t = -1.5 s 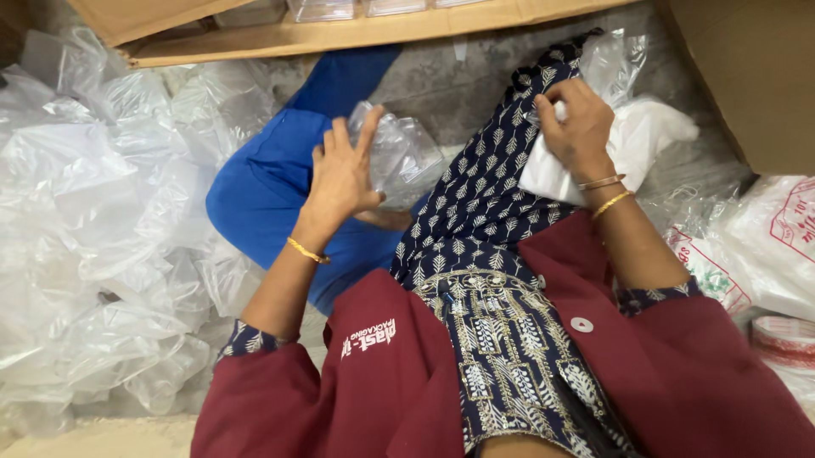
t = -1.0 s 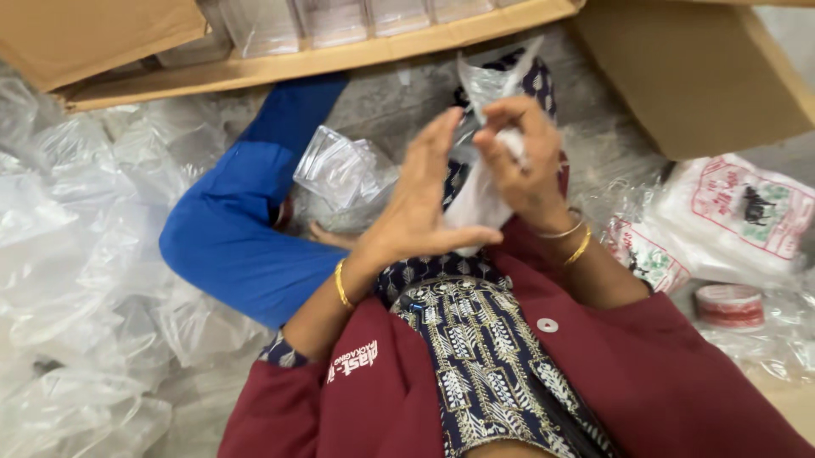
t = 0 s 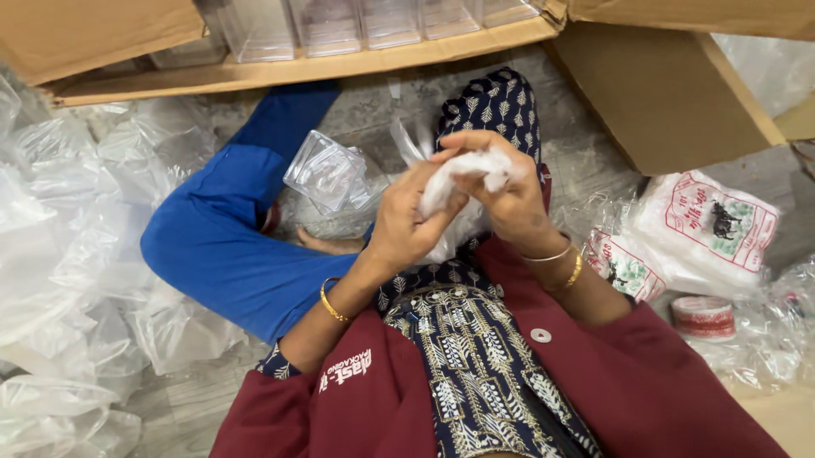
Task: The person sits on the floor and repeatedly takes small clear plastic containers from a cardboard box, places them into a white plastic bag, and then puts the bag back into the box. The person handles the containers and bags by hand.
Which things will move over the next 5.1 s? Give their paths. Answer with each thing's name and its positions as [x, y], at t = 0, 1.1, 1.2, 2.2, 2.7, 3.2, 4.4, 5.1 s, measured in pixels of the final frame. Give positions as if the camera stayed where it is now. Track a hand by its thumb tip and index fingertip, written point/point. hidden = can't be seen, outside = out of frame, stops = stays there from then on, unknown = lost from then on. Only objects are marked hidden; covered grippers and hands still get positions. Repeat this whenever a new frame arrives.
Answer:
bunch of white plastic bags: [458, 184] [447, 227] [448, 230] [510, 153] [486, 143] [456, 161] [461, 197] [443, 192]
clear plastic container: [323, 169] [323, 169] [323, 169] [454, 158] [260, 125] hidden hidden hidden
thin translucent plastic bag: hidden [420, 236] [421, 247] [468, 157] [272, 111] hidden hidden hidden
left hand: [459, 200]/[452, 163] [368, 221]/[371, 227] [364, 241]/[356, 236] [411, 135]/[406, 93] [206, 139]/[219, 118] unknown
right hand: [451, 178]/[450, 144] [454, 167]/[467, 182] [448, 192]/[464, 190] [508, 95]/[497, 102] [492, 92]/[487, 55] [468, 117]/[483, 106] [432, 140]/[437, 157] [459, 113]/[444, 134]

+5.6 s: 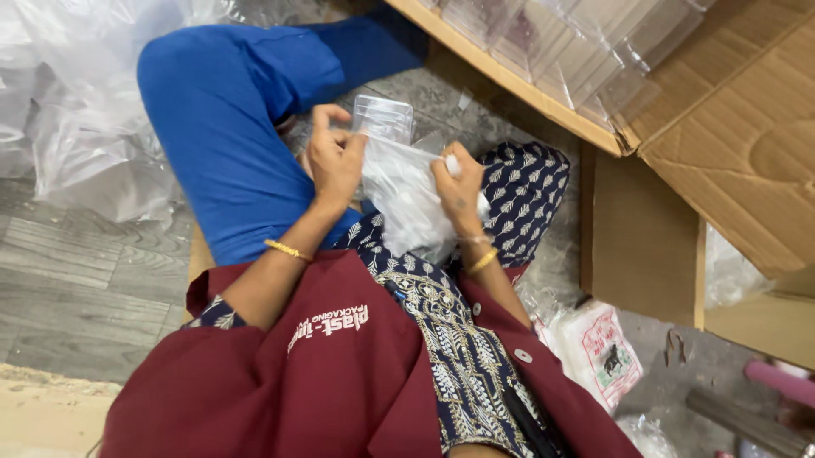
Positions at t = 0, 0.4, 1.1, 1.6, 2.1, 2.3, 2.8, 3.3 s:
bunch of white plastic bags: [427, 197] [432, 200] [507, 224] [500, 198] [551, 192] [624, 150] [607, 60] [621, 79]
clear plastic container: [383, 123] [396, 128] [455, 238] [254, 77] outside outside stops
thin translucent plastic bag: [401, 188] [407, 181] [465, 235] [289, 98] outside outside stops
left hand: [360, 142]/[346, 126] [375, 134]/[371, 132] [466, 192]/[464, 204] [17, 105]/[30, 114] outside outside outside outside
right hand: [436, 160]/[441, 167] [436, 138]/[428, 138] [485, 156]/[490, 131] [567, 163]/[565, 162] [610, 155]/[617, 160] [677, 87]/[698, 84] outside [657, 13]/[688, 3]

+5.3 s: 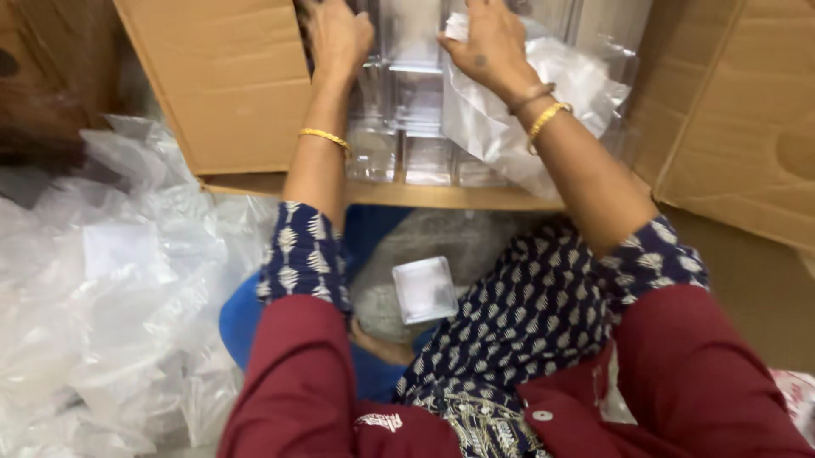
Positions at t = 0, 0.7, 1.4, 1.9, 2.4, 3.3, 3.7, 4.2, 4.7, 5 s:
bunch of white plastic bags: [528, 108] [500, 109] [483, 318] [495, 22] [480, 55] outside outside outside [515, 456] outside
clear plastic container: hidden [366, 12] [338, 263] [444, 287] [426, 294] stops
clear plastic container: hidden hidden hidden hidden hidden [525, 407] [480, 411] [474, 395] [476, 372] [481, 389]
right hand: [438, 40]/outside [460, 17]/outside [429, 260]/[438, 234] [384, 6]/outside [432, 50]/[444, 19] outside/[564, 352] outside/[503, 370] outside/[502, 366] [473, 438]/[496, 362] [469, 452]/[504, 366]

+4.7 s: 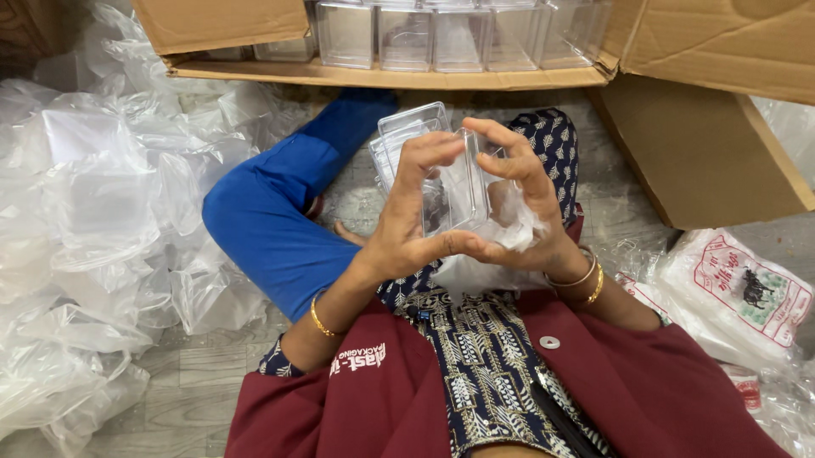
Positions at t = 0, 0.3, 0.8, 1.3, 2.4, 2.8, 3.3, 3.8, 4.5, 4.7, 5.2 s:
bunch of white plastic bags: [497, 248] [490, 253] [478, 253] [470, 250] [476, 257] [485, 257] [476, 249] [477, 245] [526, 202] [534, 207] [547, 207]
clear plastic container: [461, 188] [466, 199] [460, 183] [457, 165] [472, 176] [467, 174] [466, 174] [467, 165] [419, 126] [401, 120] [401, 120]
left hand: [475, 249]/[454, 151] [463, 256]/[449, 172] [460, 229]/[444, 169] [463, 195]/[450, 145] [457, 183]/[455, 132] [445, 174]/[443, 126] [464, 191]/[460, 132] [462, 188]/[455, 125] [460, 152]/[430, 91] [510, 198]/[507, 161] [520, 203]/[518, 162]
right hand: [459, 249]/[479, 161] [456, 261]/[486, 163] [452, 250]/[483, 147] [454, 219]/[475, 134] [471, 200]/[470, 132] [475, 198]/[465, 132] [474, 204]/[475, 130] [472, 205]/[492, 124] [564, 168]/[566, 171] [543, 174]/[551, 176] [535, 163]/[548, 162]

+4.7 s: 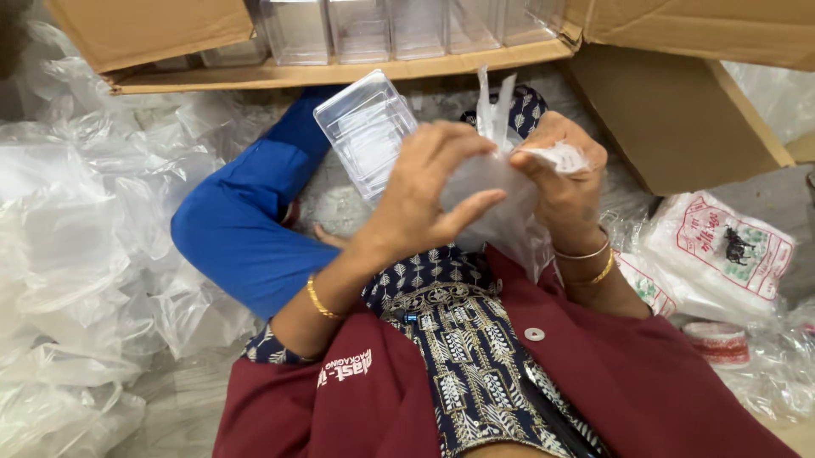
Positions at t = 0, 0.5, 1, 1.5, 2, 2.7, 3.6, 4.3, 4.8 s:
bunch of white plastic bags: [509, 191] [522, 191] [535, 179] [500, 197] [453, 170] [521, 207] [552, 131] [516, 182] [496, 184]
clear plastic container: [360, 117] [360, 117] [360, 117] [360, 117] [360, 117] [457, 166] hidden hidden hidden
thin translucent plastic bag: hidden hidden hidden [486, 216] [413, 175] [472, 211] hidden hidden hidden
left hand: [484, 185]/[476, 148] [494, 190]/[488, 148] [508, 189]/[514, 171] [476, 215]/[470, 181] [346, 164]/[317, 159] [393, 187]/[372, 148] outside [487, 173]/[472, 149] [473, 196]/[464, 188]
right hand: [515, 157]/[524, 158] [506, 146]/[519, 143] [500, 153]/[511, 145] [549, 116]/[538, 141] [428, 113]/[431, 102] [515, 135]/[489, 126] [582, 82]/[586, 77] [484, 130]/[503, 137] [493, 126]/[486, 143]

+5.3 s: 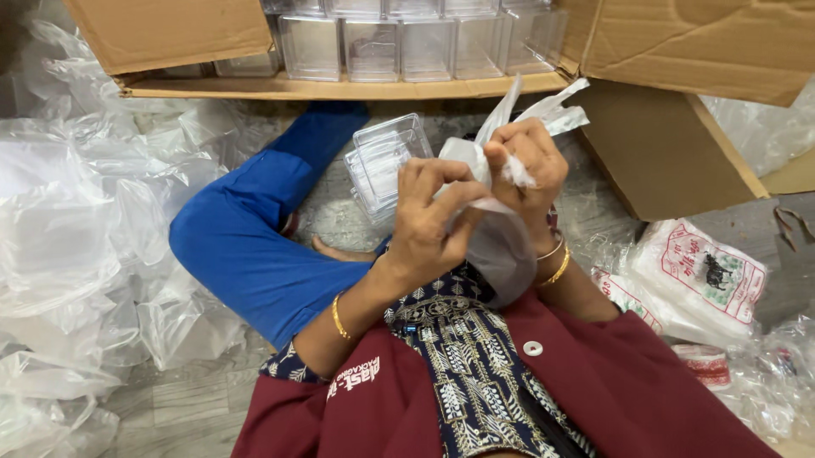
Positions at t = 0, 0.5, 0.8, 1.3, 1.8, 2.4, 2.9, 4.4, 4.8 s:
bunch of white plastic bags: [497, 191] [490, 208] [483, 212] [481, 229] [465, 212] [493, 242] [490, 189] [500, 224] [455, 251]
clear plastic container: [391, 153] [391, 153] [391, 153] [391, 153] [391, 153] [452, 176] [475, 265] hidden hidden
thin translucent plastic bag: [503, 248] [515, 234] [509, 238] [507, 241] [434, 222] [472, 245] [478, 268] hidden hidden
left hand: [467, 207]/[470, 190] [440, 201]/[447, 179] [464, 182]/[449, 184] [444, 215]/[434, 221] [376, 195]/[353, 186] [411, 215]/[399, 203] [450, 217]/[455, 208] [486, 219]/[483, 214] [387, 225]/[376, 215]
right hand: [486, 135]/[497, 152] [471, 179]/[494, 173] [476, 170]/[485, 165] [491, 172]/[470, 179] [461, 171]/[474, 179] [513, 179]/[476, 139] [497, 162]/[503, 162] [488, 165]/[488, 176] [476, 202]/[486, 207]

